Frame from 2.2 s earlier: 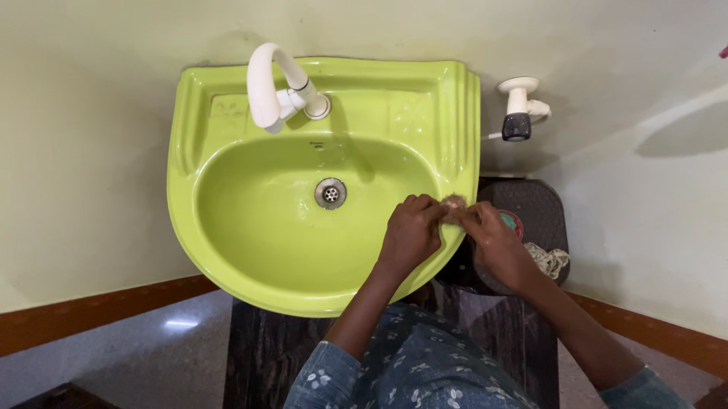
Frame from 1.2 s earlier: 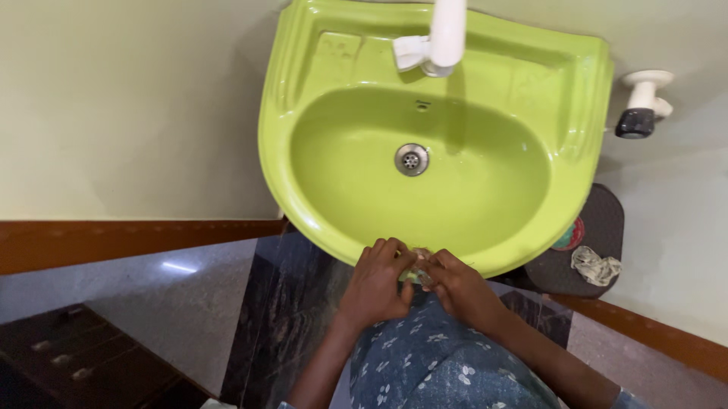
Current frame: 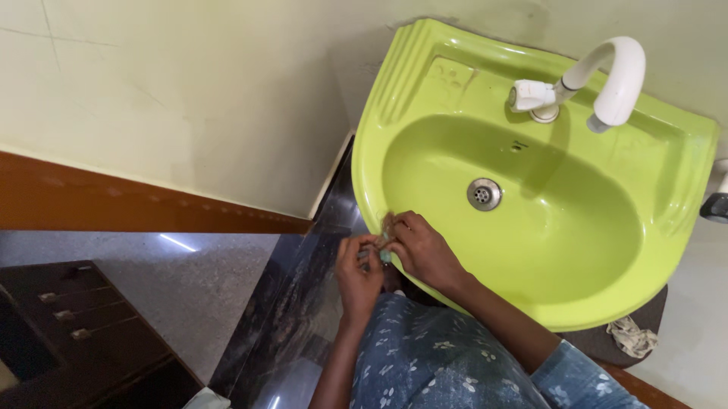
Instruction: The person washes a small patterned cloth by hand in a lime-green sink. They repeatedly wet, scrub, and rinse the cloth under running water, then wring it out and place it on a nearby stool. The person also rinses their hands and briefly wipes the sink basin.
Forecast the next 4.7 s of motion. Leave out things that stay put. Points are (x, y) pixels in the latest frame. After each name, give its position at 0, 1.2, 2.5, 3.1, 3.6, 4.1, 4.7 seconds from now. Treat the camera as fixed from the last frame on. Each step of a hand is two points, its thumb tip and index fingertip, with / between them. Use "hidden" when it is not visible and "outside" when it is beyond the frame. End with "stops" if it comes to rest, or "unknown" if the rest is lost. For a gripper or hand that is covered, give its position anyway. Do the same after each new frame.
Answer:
small brown and green scrubber: (387, 239) hidden (416, 58) (419, 94) (467, 69) (509, 89) (508, 114)
left hand: (374, 250)/(374, 237) (371, 96)/(372, 86) (403, 74)/(414, 55) (413, 132)/(415, 103) (455, 98)/(465, 89) (494, 107)/(506, 100) (499, 134)/(513, 116)
right hand: (389, 246)/(389, 230) (380, 94)/(372, 76) (420, 72)/(416, 52) (424, 120)/(419, 95) (472, 128)/(473, 72) (479, 157)/(506, 99) (488, 179)/(501, 137)

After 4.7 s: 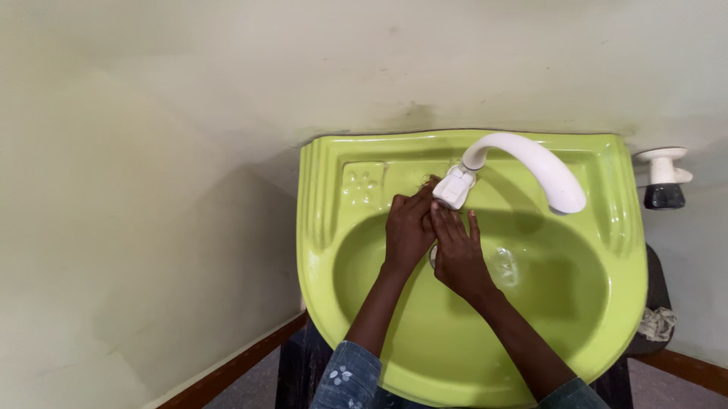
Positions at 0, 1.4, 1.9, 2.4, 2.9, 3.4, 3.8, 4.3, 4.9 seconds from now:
small brown and green scrubber: (431, 184) hidden hidden hidden (512, 191) (387, 216) (344, 249) (395, 303) (454, 365)
left hand: (431, 209)/(437, 189) (486, 203)/(494, 192) (463, 191)/(465, 180) (462, 201)/(466, 187) (493, 222)/(492, 202) (385, 238)/(382, 223) (335, 271)/(340, 263) (367, 314)/(366, 316) (450, 366)/(439, 360)
right hand: (442, 248)/(435, 208) (512, 186)/(512, 164) (481, 163)/(479, 148) (490, 188)/(483, 161) (516, 223)/(502, 207) (404, 236)/(387, 224) (353, 267)/(345, 264) (381, 316)/(369, 314) (468, 363)/(455, 370)

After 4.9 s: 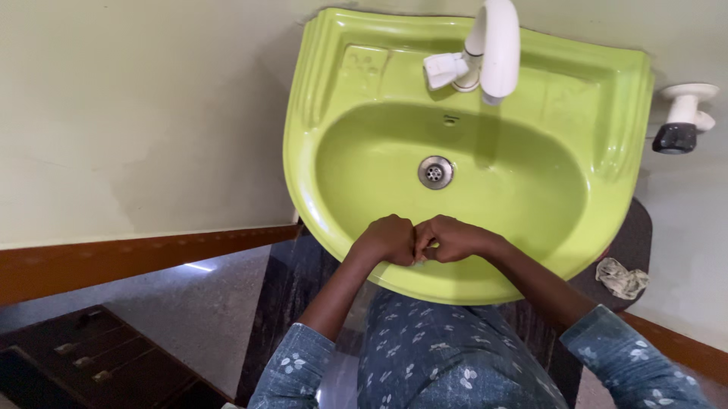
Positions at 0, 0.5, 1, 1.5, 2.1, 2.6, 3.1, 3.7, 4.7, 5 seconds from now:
small brown and green scrubber: (417, 257) (493, 264) (553, 223) (481, 173) (400, 116) (386, 125) (478, 144) hidden hidden (377, 183)
left hand: (413, 258)/(405, 253) (479, 269)/(482, 265) (545, 235)/(538, 237) (519, 164)/(518, 164) (407, 133)/(407, 128) (395, 146)/(392, 133) (487, 166)/(487, 158) (526, 216)/(528, 210) (400, 222)/(400, 220) (367, 195)/(369, 193)
right hand: (430, 255)/(416, 260) (507, 261)/(491, 266) (575, 224)/(562, 223) (535, 160)/(536, 157) (418, 134)/(411, 128) (402, 142)/(394, 135) (498, 161)/(485, 151) (543, 223)/(536, 213) (420, 228)/(410, 224) (385, 203)/(379, 192)

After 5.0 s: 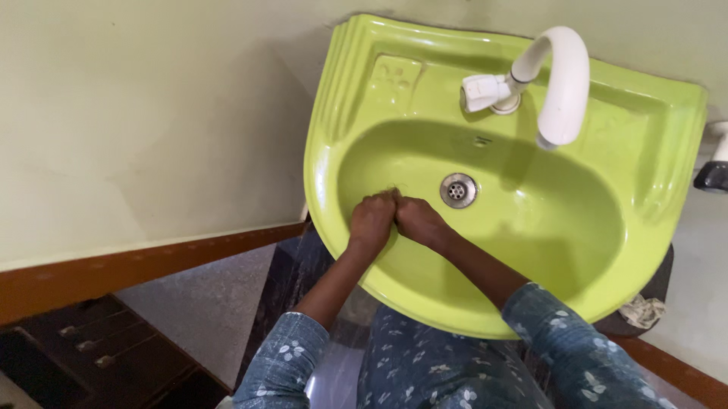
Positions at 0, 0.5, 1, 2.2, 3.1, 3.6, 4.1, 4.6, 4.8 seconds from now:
small brown and green scrubber: (394, 195) hidden hidden (466, 176) (438, 174) (423, 173) (449, 196) (462, 216) (488, 229)
left hand: (382, 208)/(384, 206) (370, 153)/(368, 154) (393, 236)/(391, 238) (458, 219)/(459, 198) (418, 230)/(416, 221) (417, 195)/(416, 191) (447, 232)/(443, 225) (455, 224)/(448, 220) (478, 245)/(474, 238)
right hand: (399, 216)/(394, 204) (383, 159)/(384, 153) (396, 237)/(392, 224) (478, 193)/(472, 179) (425, 219)/(427, 213) (421, 181)/(422, 173) (455, 204)/(452, 196) (467, 213)/(456, 205) (500, 233)/(492, 226)

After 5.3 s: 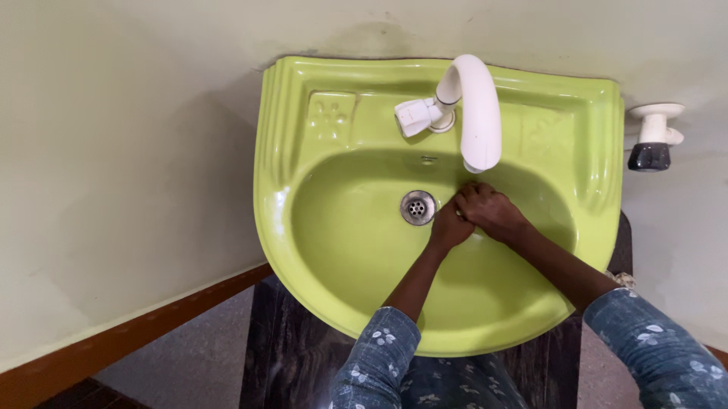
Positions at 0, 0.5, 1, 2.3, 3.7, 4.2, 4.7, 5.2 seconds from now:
small brown and green scrubber: (464, 193) (385, 176) (318, 157) (385, 262) (466, 211) (507, 241) (494, 290) (414, 322)
left hand: (474, 216)/(467, 199) (392, 184)/(377, 184) (322, 175)/(315, 162) (379, 256)/(369, 254) (461, 224)/(460, 223) (498, 248)/(502, 243) (471, 295)/(486, 284) (394, 325)/(404, 311)
right hand: (474, 207)/(468, 196) (397, 192)/(387, 180) (327, 177)/(316, 162) (394, 258)/(389, 258) (470, 211)/(468, 211) (529, 243)/(525, 239) (515, 295)/(505, 291) (430, 342)/(420, 318)

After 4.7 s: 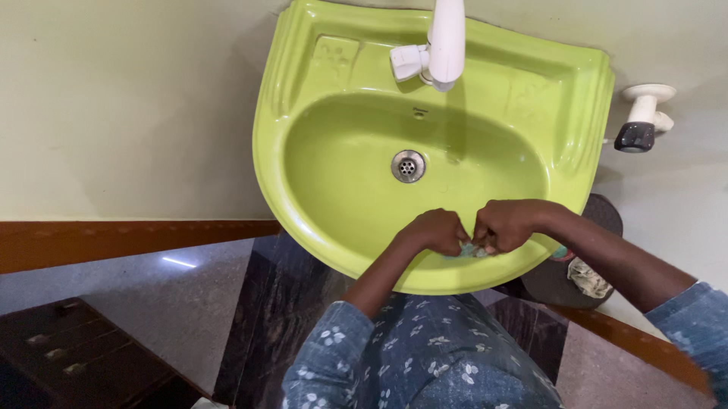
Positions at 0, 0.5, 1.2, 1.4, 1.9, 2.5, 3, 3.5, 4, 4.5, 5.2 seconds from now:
small brown and green scrubber: (472, 248) (390, 265) (262, 203) (250, 166) (247, 148) (264, 205) (303, 244) (385, 274) (473, 283) (552, 267) (594, 180)
left hand: (449, 251)/(466, 245) (371, 266)/(382, 256) (251, 217)/(256, 185) (239, 185)/(240, 157) (237, 160)/(244, 146) (252, 221)/(261, 203) (303, 270)/(299, 243) (388, 304)/(382, 278) (461, 315)/(469, 290) (532, 288)/(548, 268) (573, 194)/(593, 183)
right hand: (491, 251)/(482, 249) (402, 282)/(396, 263) (278, 204)/(257, 191) (271, 169)/(245, 153) (269, 172)/(244, 140) (268, 220)/(259, 200) (314, 267)/(300, 245) (397, 301)/(388, 283) (482, 310)/(478, 296) (549, 286)/(554, 269) (594, 198)/(605, 174)

